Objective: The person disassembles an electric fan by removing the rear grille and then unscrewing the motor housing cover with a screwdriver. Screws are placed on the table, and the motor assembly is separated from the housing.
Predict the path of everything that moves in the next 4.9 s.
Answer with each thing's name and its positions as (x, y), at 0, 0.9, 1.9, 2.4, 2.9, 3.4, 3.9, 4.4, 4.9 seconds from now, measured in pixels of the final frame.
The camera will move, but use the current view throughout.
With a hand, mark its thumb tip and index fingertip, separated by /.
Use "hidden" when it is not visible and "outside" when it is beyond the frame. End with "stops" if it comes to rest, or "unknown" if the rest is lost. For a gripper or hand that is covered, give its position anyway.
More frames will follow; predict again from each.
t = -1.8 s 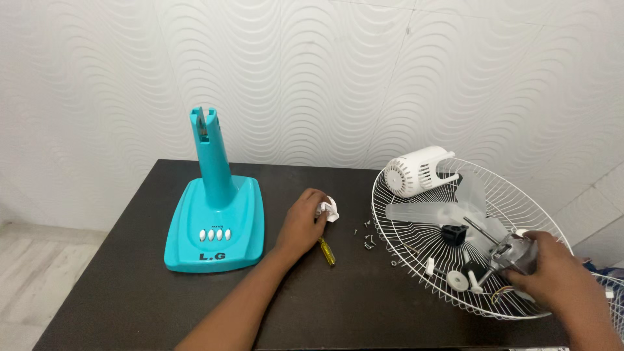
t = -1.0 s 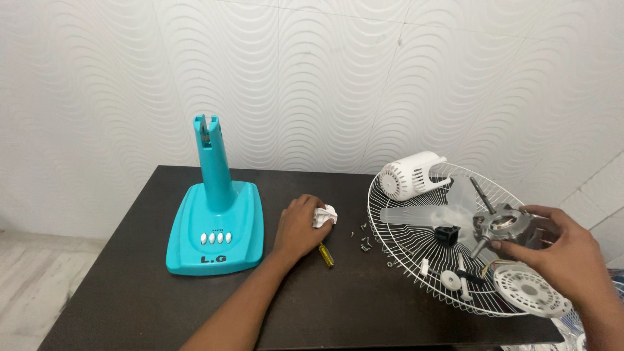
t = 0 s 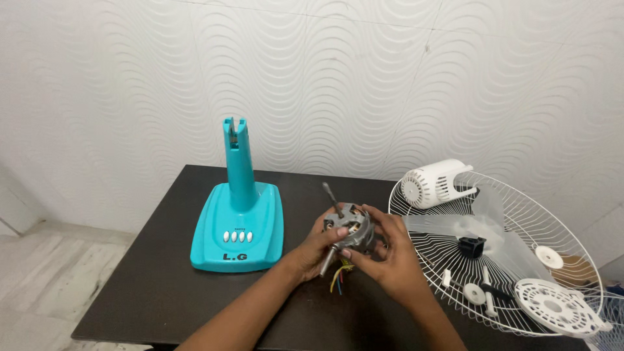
grey metal fan motor with shaft: (349, 227) (317, 205) (311, 210) (318, 215) (312, 213) (306, 211) (310, 213) stops
left hand: (349, 226)/(360, 207) (322, 203)/(321, 192) (307, 198)/(306, 195) (332, 215)/(319, 202) (325, 209)/(312, 200) (321, 206)/(300, 200) (329, 213)/(306, 202) (332, 218)/(308, 203) (334, 219)/(308, 202)
right hand: (346, 254)/(363, 209) (437, 264)/(439, 256) (340, 283)/(347, 262) (342, 280)/(350, 266) (363, 267)/(367, 260) (373, 269)/(378, 261) (384, 244)/(385, 228) (415, 228)/(410, 219) (524, 306)/(554, 284)

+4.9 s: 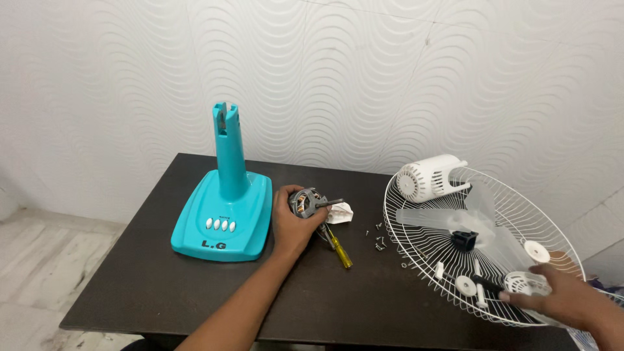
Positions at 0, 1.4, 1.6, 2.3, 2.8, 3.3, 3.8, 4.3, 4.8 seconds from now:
grey metal fan motor with shaft: (306, 204) (305, 211) (304, 212) (309, 217) (304, 219) (310, 222) (320, 222) (325, 229) (323, 227)
round white perforated motor cover: (531, 291) (350, 216) (340, 216) (340, 216) (320, 219) (312, 209) (320, 204) stops
left hand: (327, 208)/(301, 191) (322, 217)/(300, 200) (327, 222)/(302, 201) (329, 237)/(305, 200) (331, 239)/(307, 200) (323, 232)/(312, 201) (321, 230)/(316, 198) (313, 214)/(324, 217) (311, 215)/(320, 216)
right hand: (510, 297)/(539, 277) (354, 214)/(366, 196) (346, 214)/(350, 198) (347, 221)/(352, 202) (326, 227)/(330, 207) (321, 208)/(328, 197) (331, 199)/(337, 193) (336, 199)/(337, 208) (333, 197)/(334, 202)

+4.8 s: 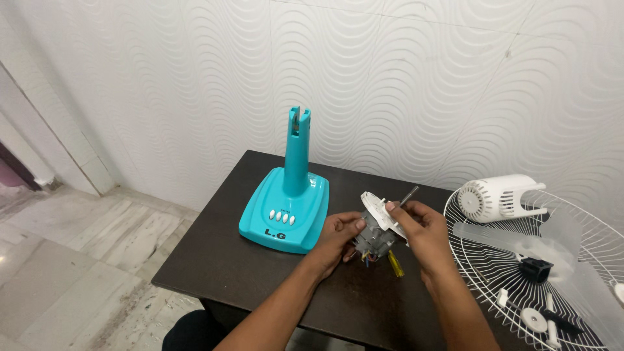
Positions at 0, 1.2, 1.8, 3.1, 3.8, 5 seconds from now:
grey metal fan motor with shaft: (375, 235) (367, 226) (364, 233) (349, 257) stops
round white perforated motor cover: (384, 214) (382, 220) (370, 228) (362, 256) stops
left hand: (365, 221)/(372, 223) (385, 247)/(358, 190) (372, 256)/(355, 215) (363, 280)/(349, 237) (361, 280)/(345, 241) (364, 280)/(352, 222)
right hand: (390, 206)/(388, 211) (366, 249)/(389, 205) (357, 262)/(378, 214) (356, 294)/(372, 244) stops

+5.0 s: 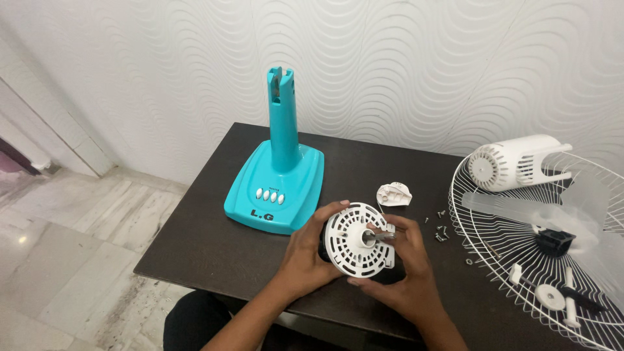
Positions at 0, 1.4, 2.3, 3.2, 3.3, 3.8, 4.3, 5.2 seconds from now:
round white perforated motor cover: (359, 240) (356, 230) (351, 229) (354, 230) (353, 229) (349, 235) (350, 233) (354, 233)
left hand: (361, 266)/(346, 204) (357, 262)/(344, 221) stops
right hand: (353, 284)/(370, 229) (432, 221)/(431, 203) (448, 236)/(443, 239) (441, 253)/(429, 236) (441, 252)/(432, 239) (434, 256)/(432, 240) (417, 244)/(414, 229) (351, 273)/(350, 259)

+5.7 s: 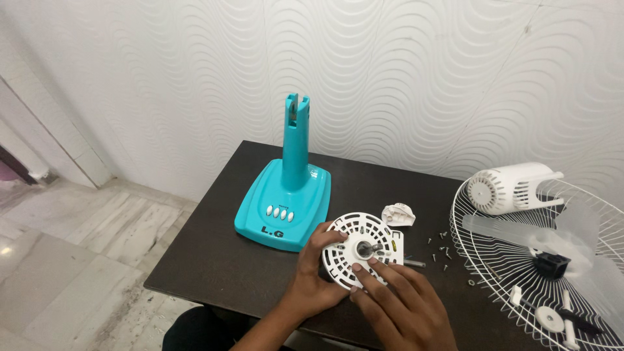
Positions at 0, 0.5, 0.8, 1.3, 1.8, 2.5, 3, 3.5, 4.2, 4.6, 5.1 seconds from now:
grey metal fan motor with shaft: (352, 255) (351, 256) (353, 257) (354, 258) (354, 257) (355, 256) (355, 255) (354, 255) (355, 246) (359, 231) (361, 233)
round white perforated motor cover: (362, 252) (362, 253) (362, 253) (362, 254) (363, 252) (363, 251) (363, 250) (363, 250) (363, 239) (368, 221) (369, 227)
yellow-handled screwdriver: (405, 266) (405, 266) (405, 266) (405, 266) (405, 266) (405, 266) (405, 266) (405, 266) (405, 266) (413, 288) (441, 291)
small metal screw: hidden hidden hidden (380, 270) (365, 269) (364, 269) (364, 268) (362, 268) (365, 256) (372, 236) (371, 242)
left hand: (362, 278)/(342, 236) (359, 278)/(345, 240) (360, 279)/(349, 239) (362, 281)/(350, 242) (364, 279)/(352, 238) (363, 279)/(355, 239) (362, 279)/(354, 239) (361, 279)/(353, 239) (359, 268)/(351, 230) (368, 248)/(358, 210) (364, 254)/(359, 217)
right hand: (363, 302)/(357, 288) (362, 308)/(358, 291) (361, 307)/(356, 290) (387, 281)/(387, 269) (370, 280)/(370, 266) (368, 282)/(371, 270) (367, 277)/(369, 266) (365, 281)/(366, 270) (395, 280)/(404, 264) (415, 300)/(427, 286) (437, 298)/(448, 289)

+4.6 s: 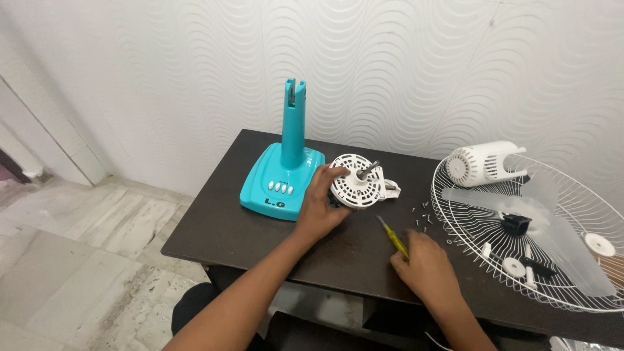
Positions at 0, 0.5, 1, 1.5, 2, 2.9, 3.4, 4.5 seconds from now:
grey metal fan motor with shaft: (348, 189) (350, 193) (350, 198) (350, 200) (352, 203) (356, 208) stops
round white perforated motor cover: (356, 180) (357, 187) (360, 191) (360, 194) (362, 198) (368, 206) stops
yellow-handled screwdriver: (395, 239) (417, 237) (393, 205) (389, 207) (394, 214) (397, 222) (396, 226) (397, 230)
small metal screw: (359, 193) (359, 200) (365, 203) (366, 205) (369, 210) (374, 219) stops
left hand: (356, 205)/(347, 171) (353, 212)/(348, 178) (354, 215)/(352, 181) (354, 218)/(353, 185) (358, 222)/(356, 187) (361, 228)/(366, 196) stops
right hand: (397, 252)/(407, 241) (414, 245)/(424, 240) (401, 214)/(394, 199) (399, 214)/(390, 200) (391, 220)/(399, 206) (396, 229)/(407, 217) (394, 234)/(407, 222) (391, 237)/(399, 219)

